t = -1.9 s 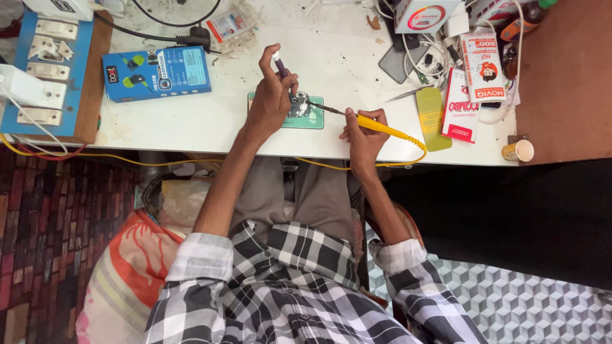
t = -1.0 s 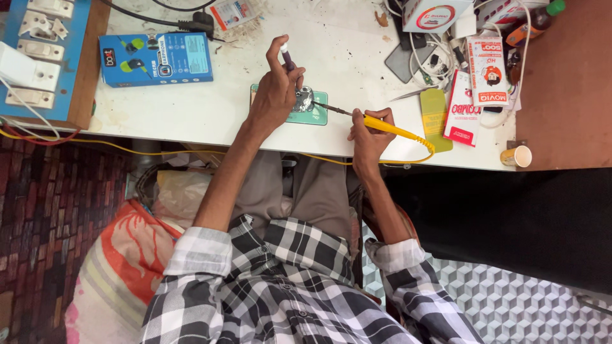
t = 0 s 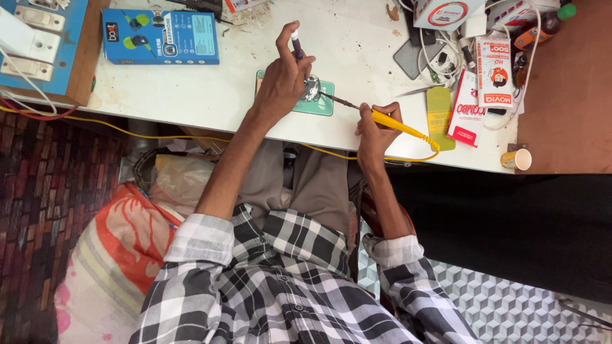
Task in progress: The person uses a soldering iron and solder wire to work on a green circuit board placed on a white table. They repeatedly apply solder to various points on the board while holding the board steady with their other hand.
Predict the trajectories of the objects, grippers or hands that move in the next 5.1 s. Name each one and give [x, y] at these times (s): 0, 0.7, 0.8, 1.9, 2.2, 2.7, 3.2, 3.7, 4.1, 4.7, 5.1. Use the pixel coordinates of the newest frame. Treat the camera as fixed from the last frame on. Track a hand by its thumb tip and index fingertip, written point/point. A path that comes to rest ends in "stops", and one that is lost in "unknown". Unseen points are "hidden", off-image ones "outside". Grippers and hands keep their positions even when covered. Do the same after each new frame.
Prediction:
yellow soldering iron: [382, 118] [381, 120] [381, 119] [387, 115] [385, 112] [385, 110] [384, 115] [383, 114] [394, 110] [375, 120] [372, 119]
purple screwdriver with white cap: [298, 50] [299, 49] [300, 49] [261, 49] [284, 59] [292, 44] [297, 45] [304, 46] [299, 50] stops
left hand: [307, 60]/[294, 25] [308, 58]/[294, 24] [310, 60]/[294, 24] [271, 54]/[257, 31] [281, 68]/[289, 36] [296, 51]/[290, 16] [298, 55]/[299, 20] [303, 60]/[307, 21] [301, 60]/[300, 24] [297, 60]/[295, 22] [294, 60]/[293, 23]
right hand: [364, 103]/[377, 112] [363, 107]/[378, 114] [363, 107]/[377, 113] [373, 101]/[384, 101] [371, 101]/[381, 95] [372, 103]/[378, 95] [365, 105]/[373, 96] [366, 106]/[370, 100] [385, 99]/[375, 98] [359, 105]/[365, 112] [357, 105]/[362, 110]

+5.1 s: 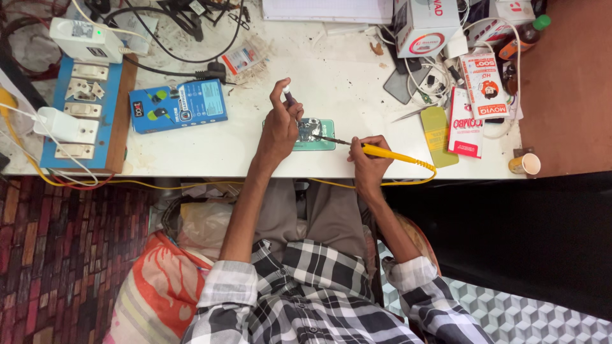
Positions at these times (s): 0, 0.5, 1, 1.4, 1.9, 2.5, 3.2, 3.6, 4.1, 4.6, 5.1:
yellow soldering iron: [372, 150] [372, 149] [371, 149] [372, 148] [384, 144] [389, 144] [380, 147] stops
right hand: [355, 139]/[361, 143] [354, 137]/[360, 141] [353, 137]/[360, 141] [354, 136]/[362, 141] [370, 133]/[378, 130] [370, 133]/[376, 137] [362, 137]/[370, 140] stops

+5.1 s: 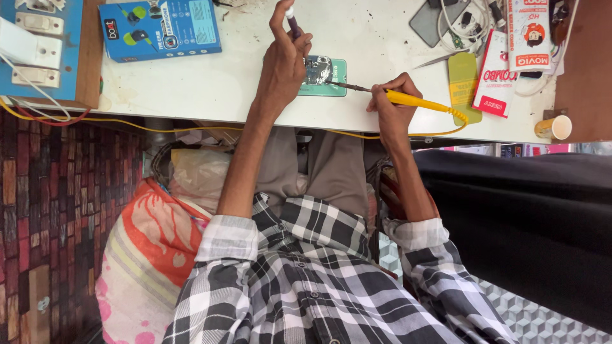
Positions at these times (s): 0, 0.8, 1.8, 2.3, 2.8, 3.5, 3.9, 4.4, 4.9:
left hand: [301, 40]/[290, 4] [307, 39]/[297, 4] [305, 38]/[294, 3] [306, 37]/[294, 3] [306, 38]/[294, 3] [308, 44]/[292, 8] [305, 39]/[294, 2] [311, 44]/[299, 5] [313, 42]/[303, 7]
right hand: [377, 85]/[385, 90] [379, 71]/[383, 78] [369, 77]/[376, 82] [370, 77]/[377, 82] [371, 78]/[379, 82] [368, 83]/[374, 89] [384, 81]/[396, 72] stops

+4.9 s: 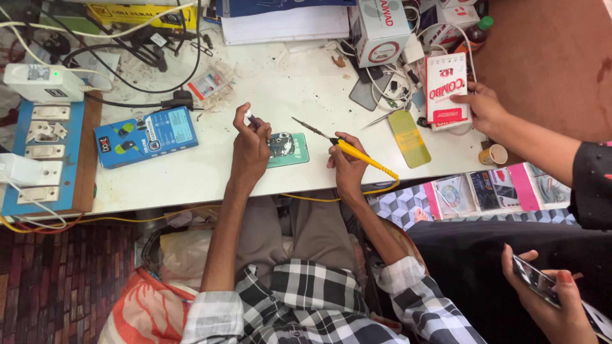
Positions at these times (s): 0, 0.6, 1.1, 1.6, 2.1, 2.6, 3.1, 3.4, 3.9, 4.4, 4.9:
right hand: [331, 144]/[337, 133] [331, 142]/[339, 134] [340, 141]/[342, 141] [326, 147]/[328, 146] [328, 145]/[330, 144] [325, 147]/[327, 149] [324, 146]/[329, 148] [329, 140]/[337, 136] [338, 137]/[343, 140] [329, 147]/[333, 148] [324, 148]/[330, 150]

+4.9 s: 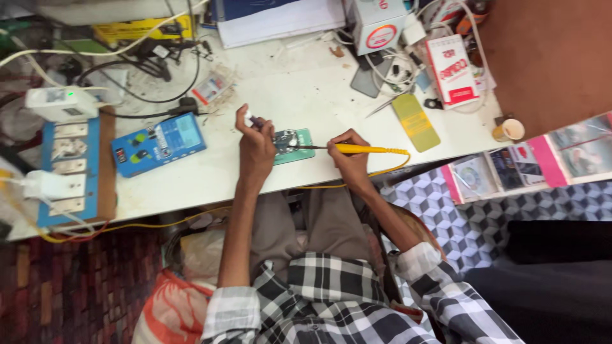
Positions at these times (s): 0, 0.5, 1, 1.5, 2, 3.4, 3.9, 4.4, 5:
yellow soldering iron: [346, 148] [345, 146] [347, 147] [347, 145] [345, 149] [346, 148] [344, 149] [344, 150] [310, 133]
purple screwdriver with white cap: [257, 122] [254, 124] [253, 123] [254, 121] [253, 122] [262, 123] [259, 123] [247, 121] [300, 147]
left hand: [268, 125]/[244, 106] [265, 125]/[243, 107] [265, 124]/[245, 107] [266, 123]/[246, 107] [265, 124]/[242, 106] [272, 125]/[250, 106] [271, 126]/[248, 108] [258, 118]/[241, 103] [311, 148]/[308, 124]
right hand: [327, 141]/[333, 143] [328, 140]/[333, 142] [329, 139]/[335, 143] [329, 138]/[333, 140] [328, 143]/[335, 146] [328, 139]/[335, 142] [328, 142]/[336, 144] [327, 141]/[338, 149] [299, 135]/[310, 134]

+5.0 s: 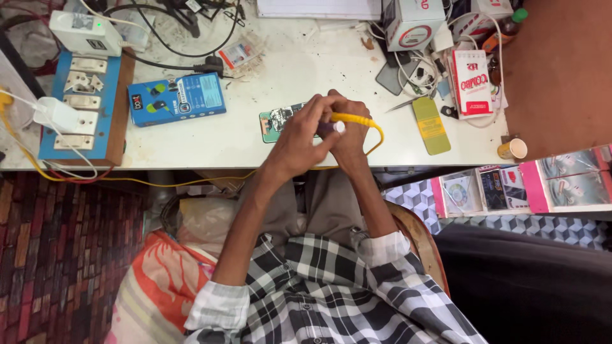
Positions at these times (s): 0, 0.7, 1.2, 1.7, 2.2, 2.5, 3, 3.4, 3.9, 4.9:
yellow soldering iron: [337, 117] [327, 101] [320, 105] [319, 108] [312, 108] [309, 110] [300, 105] [298, 103] [300, 102] [312, 105]
purple screwdriver with white cap: [328, 128] [318, 118] [313, 120] [310, 122] [303, 122] [303, 122] [295, 118] [294, 116] [295, 115] [308, 117]
white Bhajwad product box: [415, 23] [415, 23] [415, 23] [424, 38] [451, 34] stops
blue folder with white papers: [319, 8] [319, 8] [319, 8] [319, 8] [319, 8] [319, 8] outside hidden hidden outside
left hand: [338, 131]/[342, 105] [317, 114]/[329, 104] [301, 121]/[323, 104] [303, 122]/[321, 105] [299, 121]/[315, 109] [295, 127]/[315, 110] [300, 116]/[309, 104] [294, 117]/[306, 103] [291, 118]/[306, 103] [303, 118]/[317, 108]
right hand: [322, 118]/[334, 119] [365, 314]/[308, 256] [441, 18]/[469, 8] [410, 62]/[425, 55] [429, 102]/[449, 102] [386, 36]/[387, 40] outside outside outside [362, 25]/[353, 15]

